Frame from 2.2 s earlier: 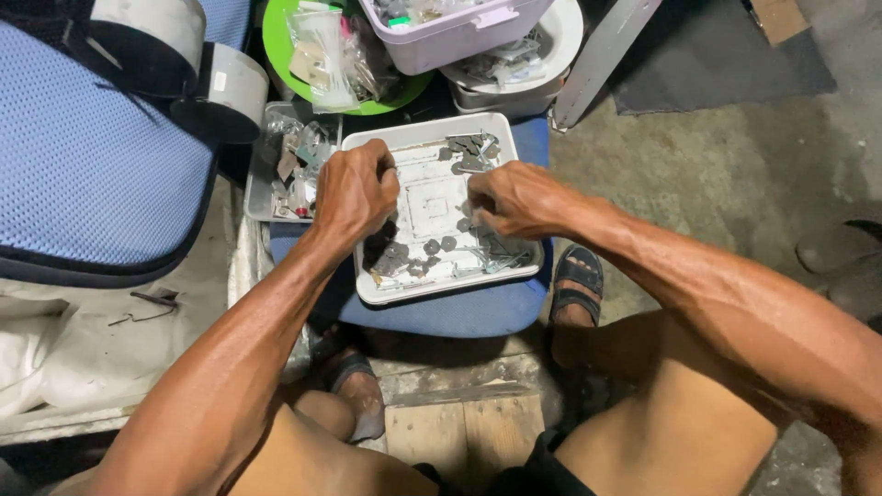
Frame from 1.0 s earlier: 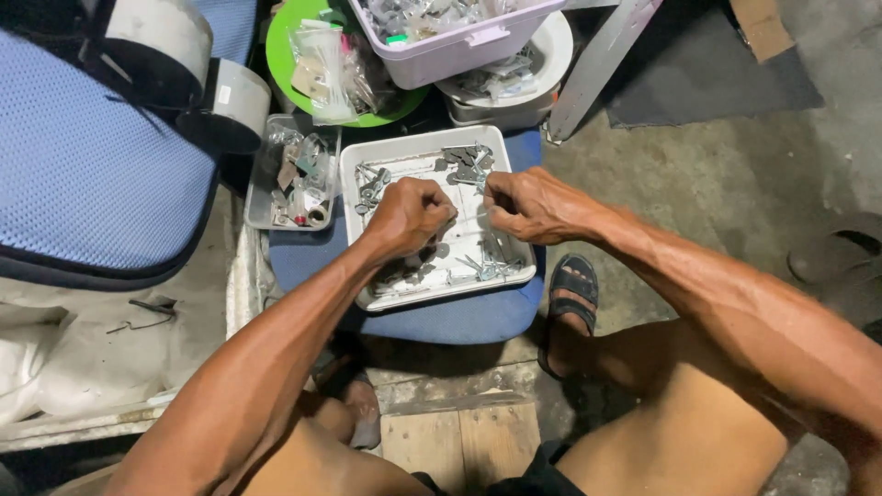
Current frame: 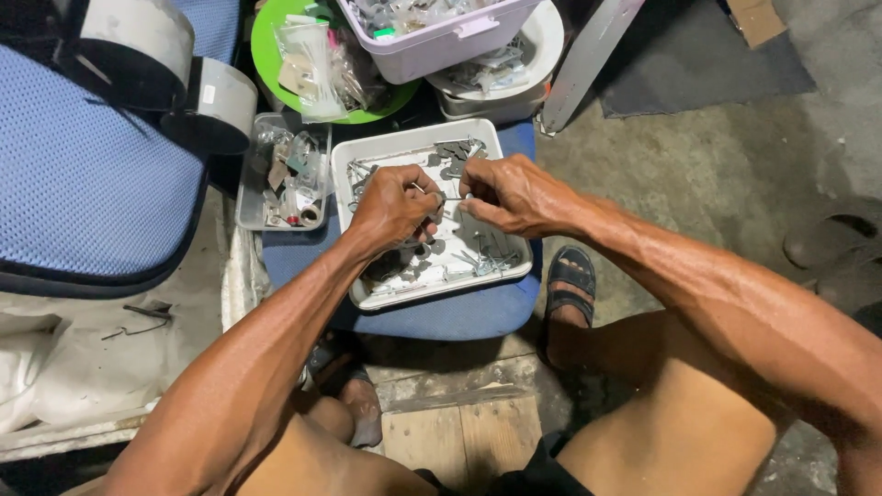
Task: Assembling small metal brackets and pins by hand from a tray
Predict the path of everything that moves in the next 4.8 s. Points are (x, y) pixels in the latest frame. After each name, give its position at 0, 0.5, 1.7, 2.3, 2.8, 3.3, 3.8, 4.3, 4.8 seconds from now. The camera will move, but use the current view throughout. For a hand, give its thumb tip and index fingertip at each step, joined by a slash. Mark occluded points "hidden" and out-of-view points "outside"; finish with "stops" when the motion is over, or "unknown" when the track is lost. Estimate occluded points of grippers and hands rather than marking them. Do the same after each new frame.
silver roofing nail: (453, 200) (432, 199) (435, 212) hidden hidden hidden hidden hidden hidden
dark gray washer: (440, 198) (430, 197) (433, 212) (430, 208) (438, 219) (442, 216) (447, 212) (449, 204) (432, 181)
silver roofing nail: hidden hidden hidden hidden hidden (483, 224) (460, 215) (459, 207) (440, 186)
left hand: (434, 202)/(438, 201) (417, 199)/(426, 196) (425, 215)/(428, 207) (422, 207)/(426, 205) (426, 217)/(430, 217) (441, 240)/(446, 244) (436, 213)/(439, 211) (441, 207)/(443, 205) (424, 181)/(431, 183)
right hand: (470, 202)/(472, 200) (437, 204)/(446, 182) (442, 215)/(452, 217) (486, 243)/(493, 242) (498, 225)/(512, 225) (482, 224)/(493, 226) (478, 220)/(483, 219) (471, 211)/(479, 221) (449, 194)/(458, 200)

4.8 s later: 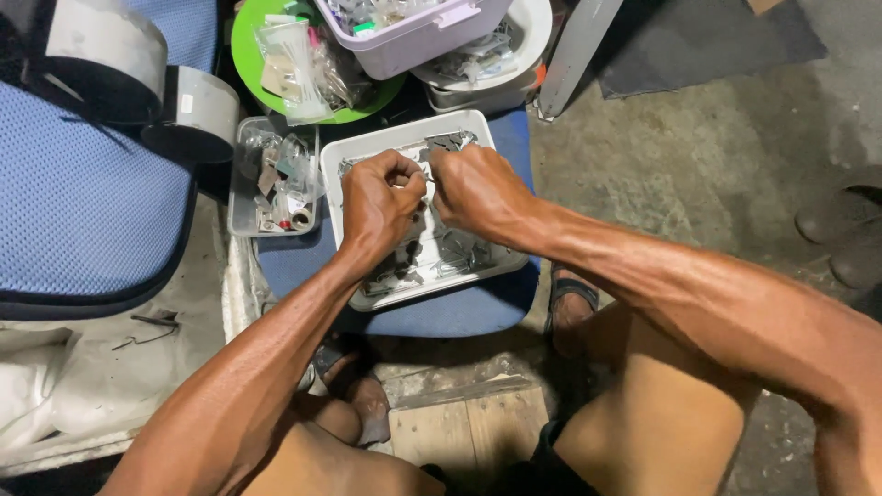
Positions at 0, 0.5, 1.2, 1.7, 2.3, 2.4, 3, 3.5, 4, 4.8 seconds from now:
dark gray washer: (424, 177) (405, 154) (423, 154) (423, 148) (384, 178) (388, 179) (395, 167) (395, 167) (395, 167) hidden
silver roofing nail: (432, 181) (410, 160) (429, 157) (420, 149) (378, 180) (378, 180) (386, 177) (386, 177) (386, 177) hidden
silver nail with gray washer: hidden hidden hidden hidden hidden hidden hidden hidden (470, 175) (424, 201)
left hand: (415, 177)/(422, 178) (400, 157)/(398, 153) (419, 157)/(415, 156) (419, 143)/(420, 149) (391, 183)/(374, 188) (379, 176)/(370, 185) (437, 244)/(442, 228) (411, 257)/(404, 249) (411, 244)/(410, 242) (412, 209)/(415, 197)
right hand: (440, 189)/(450, 195) (424, 170)/(431, 185) (444, 164)/(453, 182) (437, 145)/(435, 148) (384, 185)/(393, 169) (406, 171)/(393, 153) (472, 174)/(467, 178) (483, 166)/(480, 160) (467, 189)/(465, 184) (436, 209)/(428, 205)

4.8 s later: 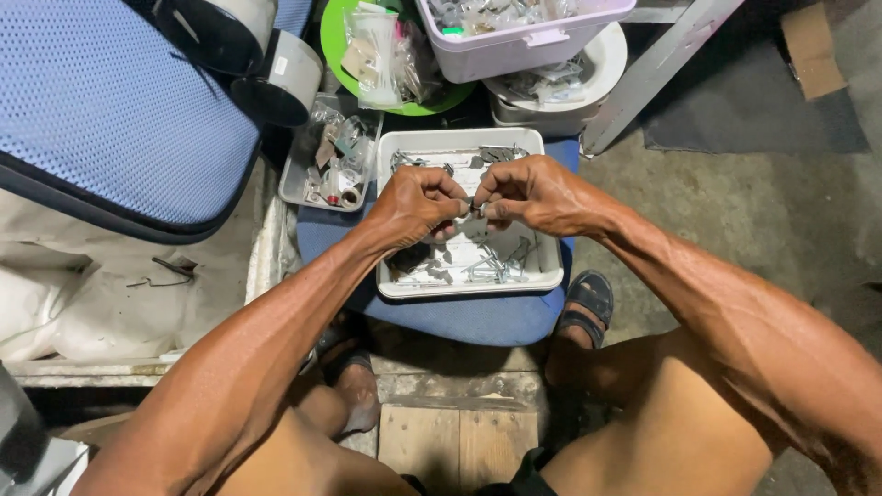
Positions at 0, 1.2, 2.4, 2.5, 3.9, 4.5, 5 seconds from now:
silver nail with gray washer: (475, 207) (474, 187) (483, 177) (477, 174) hidden hidden hidden
silver nail with gray washer: hidden hidden hidden hidden hidden (500, 184) (484, 166)
left hand: (461, 212)/(465, 201) (466, 193)/(468, 186) (485, 181)/(481, 174) (476, 172)/(474, 171) (483, 173)/(489, 163) (488, 178)/(498, 174) (471, 162)/(482, 152)
right hand: (487, 216)/(480, 210) (485, 196)/(476, 181) (486, 188)/(490, 182) (482, 182)/(484, 171) (530, 191)/(533, 197) (516, 196)/(518, 208) (495, 171)/(488, 164)

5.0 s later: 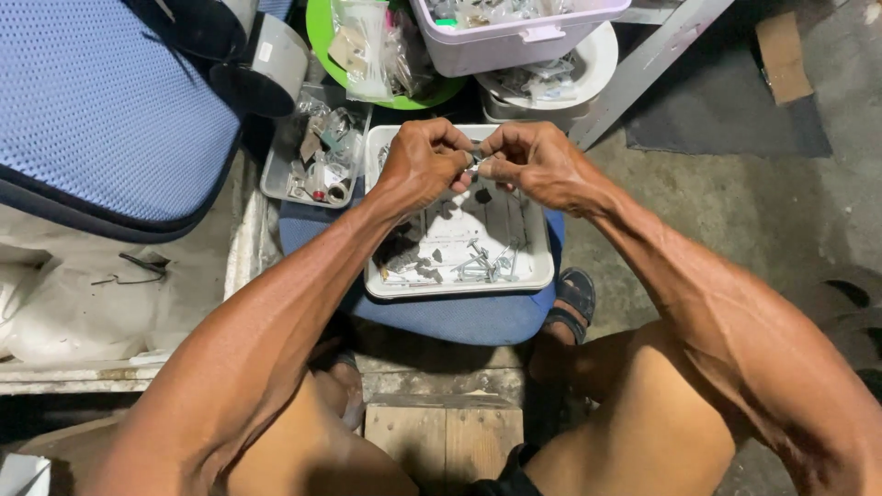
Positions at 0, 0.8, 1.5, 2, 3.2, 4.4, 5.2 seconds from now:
silver nail with gray washer: (474, 164) (431, 152) (431, 152) (431, 152) hidden hidden hidden
silver roofing nail: hidden hidden (510, 185) (508, 197) (489, 168) (475, 150) (489, 178)
left hand: (461, 160)/(473, 150) (471, 204)/(470, 199) (467, 213)/(467, 205) (478, 194)/(486, 188) (481, 170)/(487, 163) (460, 156)/(465, 154) (452, 157)/(456, 156)
right hand: (487, 171)/(480, 163) (521, 217)/(525, 192) (527, 200)/(532, 200) (526, 206)/(531, 209) (498, 177)/(494, 167) (484, 143)/(484, 155) (500, 174)/(494, 170)

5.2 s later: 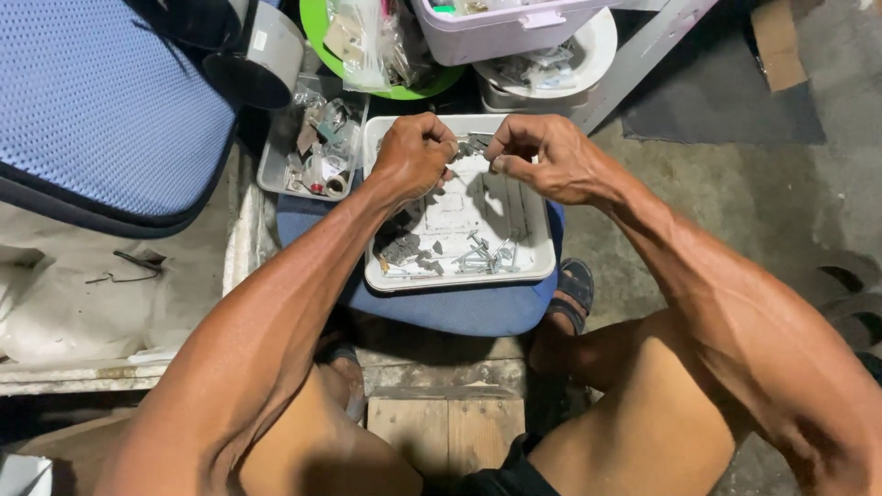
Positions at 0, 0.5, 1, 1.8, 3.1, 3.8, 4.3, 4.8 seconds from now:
silver roofing nail: (488, 168) (491, 167) (473, 145) (421, 142) hidden hidden hidden hidden
silver nail with gray washer: hidden hidden hidden hidden (484, 142) (486, 127) (432, 138) hidden
left hand: (449, 148)/(454, 147) (450, 153)/(456, 151) (468, 143)/(468, 145) (439, 189)/(438, 196) (466, 135)/(470, 135) (470, 125)/(476, 129) (410, 133)/(419, 138) (452, 192)/(451, 187)
right hand: (499, 164)/(493, 160) (498, 160)/(489, 158) (478, 146)/(489, 140) (504, 153)/(508, 153) (503, 156)/(504, 160) (492, 132)/(496, 113) (452, 129)/(459, 129) (524, 245)/(504, 242)

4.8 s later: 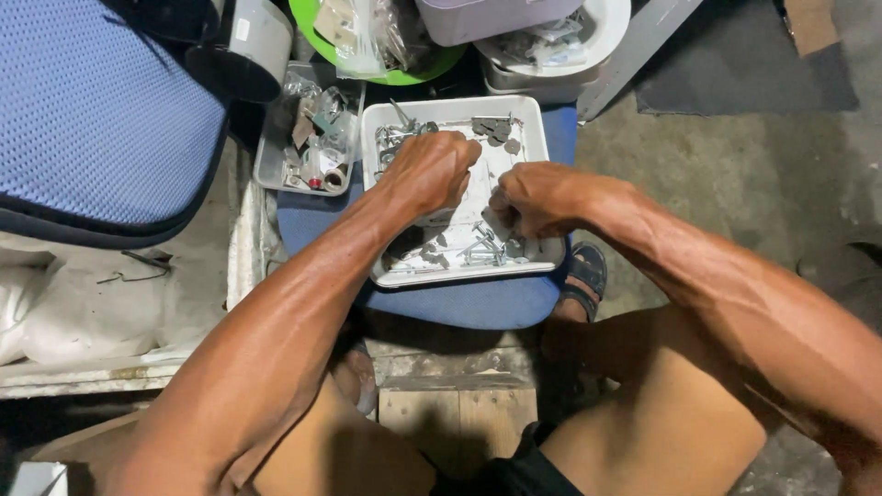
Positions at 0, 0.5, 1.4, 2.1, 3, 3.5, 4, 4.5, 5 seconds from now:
silver roofing nail: hidden hidden hidden hidden (492, 161) (490, 153) (483, 153) (464, 143) hidden
dark gray washer: hidden hidden hidden hidden (478, 149) (476, 148) (471, 149) (460, 144) hidden
left hand: (457, 179)/(457, 174) (510, 153)/(514, 145) (470, 135)/(478, 140) (438, 131)/(446, 139) (464, 151)/(470, 150) (467, 152)/(471, 150) (462, 151)/(466, 151) (449, 140)/(457, 141) (427, 152)/(432, 151)
right hand: (534, 233)/(513, 230) (558, 247)/(540, 226) (551, 175)/(551, 180) (499, 215)/(490, 222) (504, 164)/(504, 157) (508, 152)/(504, 152) (500, 155)/(500, 154) (473, 150)/(479, 137) (487, 244)/(490, 234)

